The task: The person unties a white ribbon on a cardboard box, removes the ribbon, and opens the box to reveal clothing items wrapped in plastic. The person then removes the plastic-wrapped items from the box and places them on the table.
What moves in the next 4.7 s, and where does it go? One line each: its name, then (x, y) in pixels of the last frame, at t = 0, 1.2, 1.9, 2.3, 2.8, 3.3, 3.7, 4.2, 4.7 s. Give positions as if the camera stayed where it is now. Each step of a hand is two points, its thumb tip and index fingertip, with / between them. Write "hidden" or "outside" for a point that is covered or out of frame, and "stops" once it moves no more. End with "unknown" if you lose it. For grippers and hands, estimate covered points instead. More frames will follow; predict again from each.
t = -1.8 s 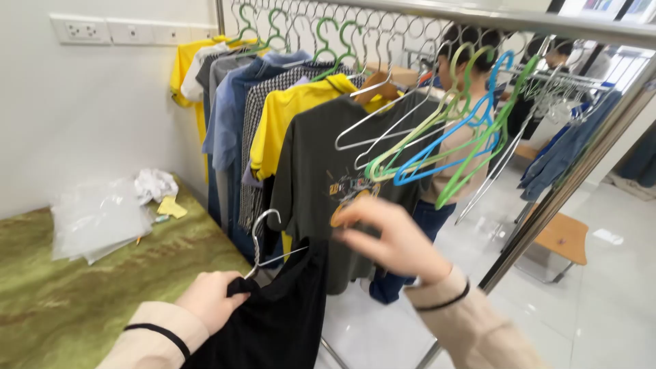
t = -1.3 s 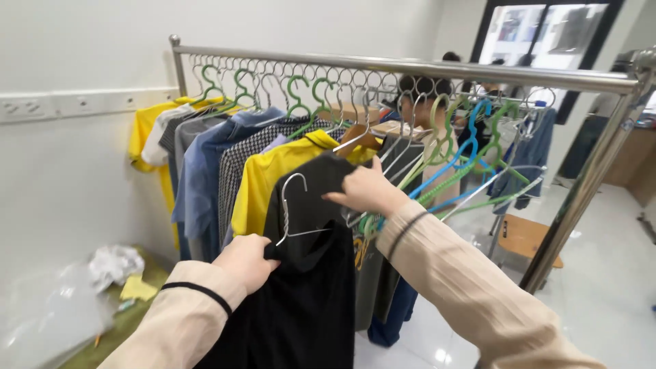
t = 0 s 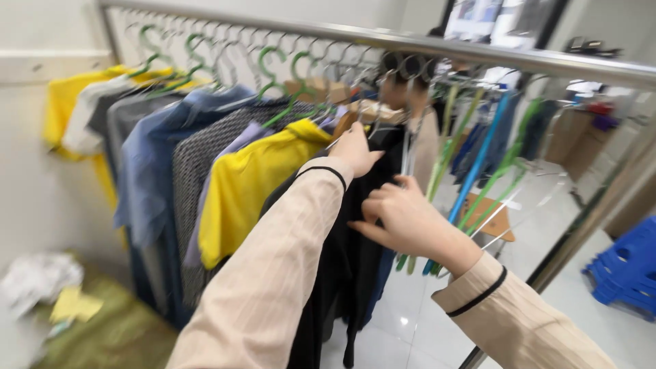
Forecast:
black garment on a metal hanger: (354, 251) outside stops

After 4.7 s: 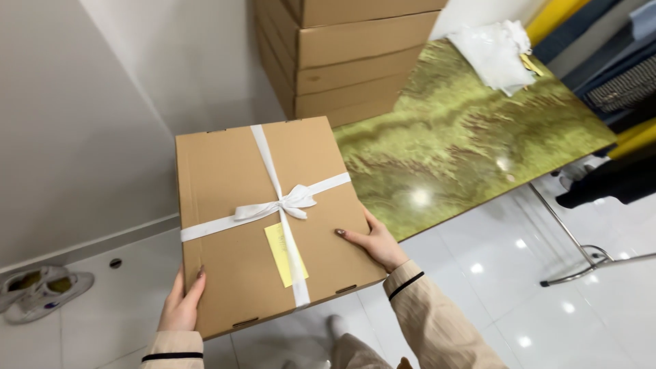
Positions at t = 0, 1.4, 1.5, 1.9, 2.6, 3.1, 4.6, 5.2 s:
flat brown cardboard box: (273, 222) (503, 117) (496, 110) (475, 112) (471, 116) (490, 132) (476, 126) (476, 126)
white ribbon: (282, 205) (505, 110) (500, 105) (483, 110) (477, 114) (493, 127) (478, 119) (478, 119)
yellow paper tag: (285, 254) (513, 132) (509, 127) (495, 131) (498, 132) (526, 133) (522, 105) (507, 117)
left hand: (202, 272)/(196, 256) (494, 122)/(457, 128) (496, 117)/(458, 126) (455, 101)/(428, 102) (429, 91)/(412, 89) (460, 146)/(443, 157) (504, 110)/(482, 102) (497, 117)/(480, 103)
right hand: (340, 230)/(347, 200) (543, 111)/(539, 108) (540, 104)/(537, 101) (531, 113)/(534, 103) (526, 111)/(532, 98) (534, 118)/(541, 119) (527, 109)/(530, 97) (509, 115)/(505, 109)

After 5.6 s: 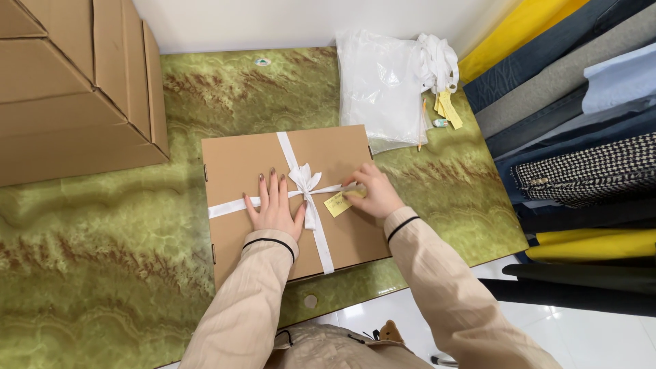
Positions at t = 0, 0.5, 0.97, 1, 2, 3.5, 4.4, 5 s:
yellow paper tag: (342, 201) (340, 212) (372, 214) (382, 207) (442, 104) (435, 107) stops
left hand: (305, 204)/(284, 177) (304, 205)/(283, 177) (311, 193)/(293, 172) (314, 191)/(297, 170) (326, 172)/(307, 152) (304, 187)/(285, 167) (302, 189)/(288, 168) (310, 196)/(306, 187)
right hand: (349, 200)/(347, 187) (337, 220)/(336, 203) (360, 199)/(362, 193) (369, 192)/(371, 186) (436, 94)/(440, 87) (344, 89)/(344, 93) (326, 79)/(321, 75) (321, 193)/(326, 191)

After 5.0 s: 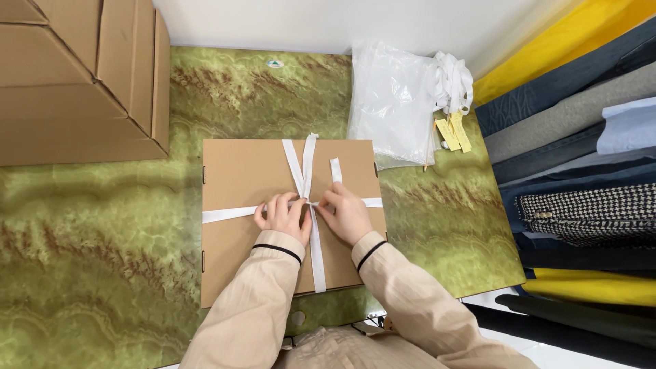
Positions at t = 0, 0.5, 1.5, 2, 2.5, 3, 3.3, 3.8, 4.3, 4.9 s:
right hand: (320, 209)/(326, 208) (326, 203)/(324, 199) (317, 208)/(314, 202) (314, 208)/(312, 203) (312, 209)/(316, 208) (315, 209)/(318, 208) (316, 210)/(318, 209) (322, 206)/(322, 203) (315, 209)/(314, 205) (314, 209)/(317, 209)

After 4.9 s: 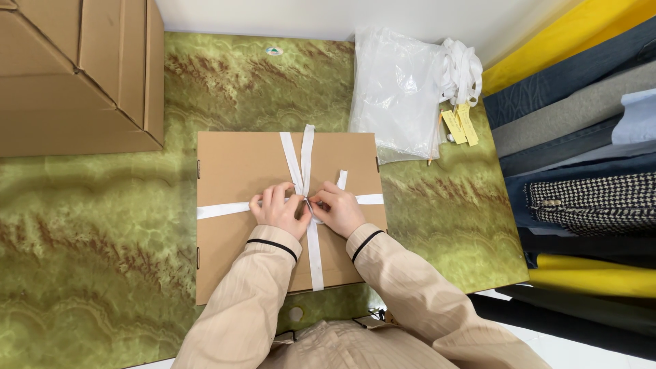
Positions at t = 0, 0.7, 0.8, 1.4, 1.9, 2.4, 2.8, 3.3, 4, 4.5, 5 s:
white ribbon: (306, 200) (307, 201) (307, 201) (308, 201) (314, 197) (310, 198) (313, 198) (310, 213) (308, 205) (313, 207) (319, 207)
left hand: (303, 205)/(300, 202) (302, 203)/(300, 208) (300, 203)/(299, 208) (295, 203)/(295, 207) (283, 201)/(281, 203) (298, 201)/(296, 195) (299, 201)/(293, 200) (280, 239)/(281, 251) (299, 187)/(276, 184) (301, 147)/(299, 144) (295, 125)/(272, 112)
right hand: (313, 205)/(316, 205) (313, 205)/(314, 204) (313, 204)/(314, 204) (323, 204)/(324, 202) (362, 202)/(362, 200) (323, 203)/(326, 201) (328, 200)/(332, 200) (351, 189)/(350, 185) (321, 225)/(334, 219) (327, 229)/(324, 221) (394, 181)/(390, 174)

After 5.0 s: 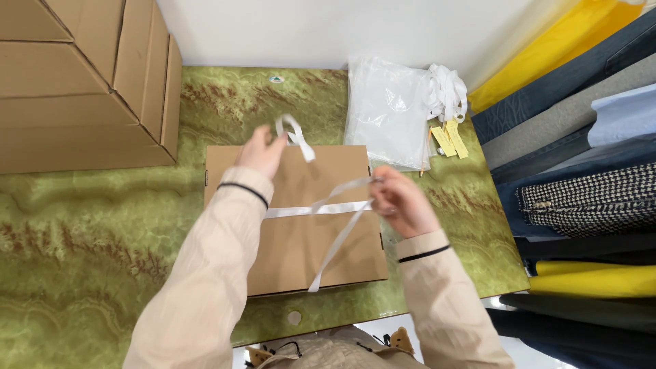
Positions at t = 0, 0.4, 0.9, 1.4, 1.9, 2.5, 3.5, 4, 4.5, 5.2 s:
white ribbon: (313, 209) (303, 212) (281, 220) (268, 205) (264, 178) (259, 157) (246, 132) (269, 89) (273, 109) (359, 105)
left hand: (290, 137)/(272, 128) (269, 222)/(256, 214) (269, 227)/(257, 219) (258, 218)/(253, 209) (253, 180)/(246, 200) (225, 157)/(223, 187) (223, 105)/(225, 143) (178, 133)/(183, 166) (253, 107)/(246, 130) (349, 164)/(329, 181)
right hand: (378, 182)/(374, 176) (407, 213)/(421, 199) (292, 240)/(289, 221) (283, 199)/(288, 208) (274, 187)/(277, 199) (298, 155)/(297, 163) (236, 155)/(232, 167) (376, 40)/(382, 93) (274, 139)/(302, 168) outside/(473, 18)

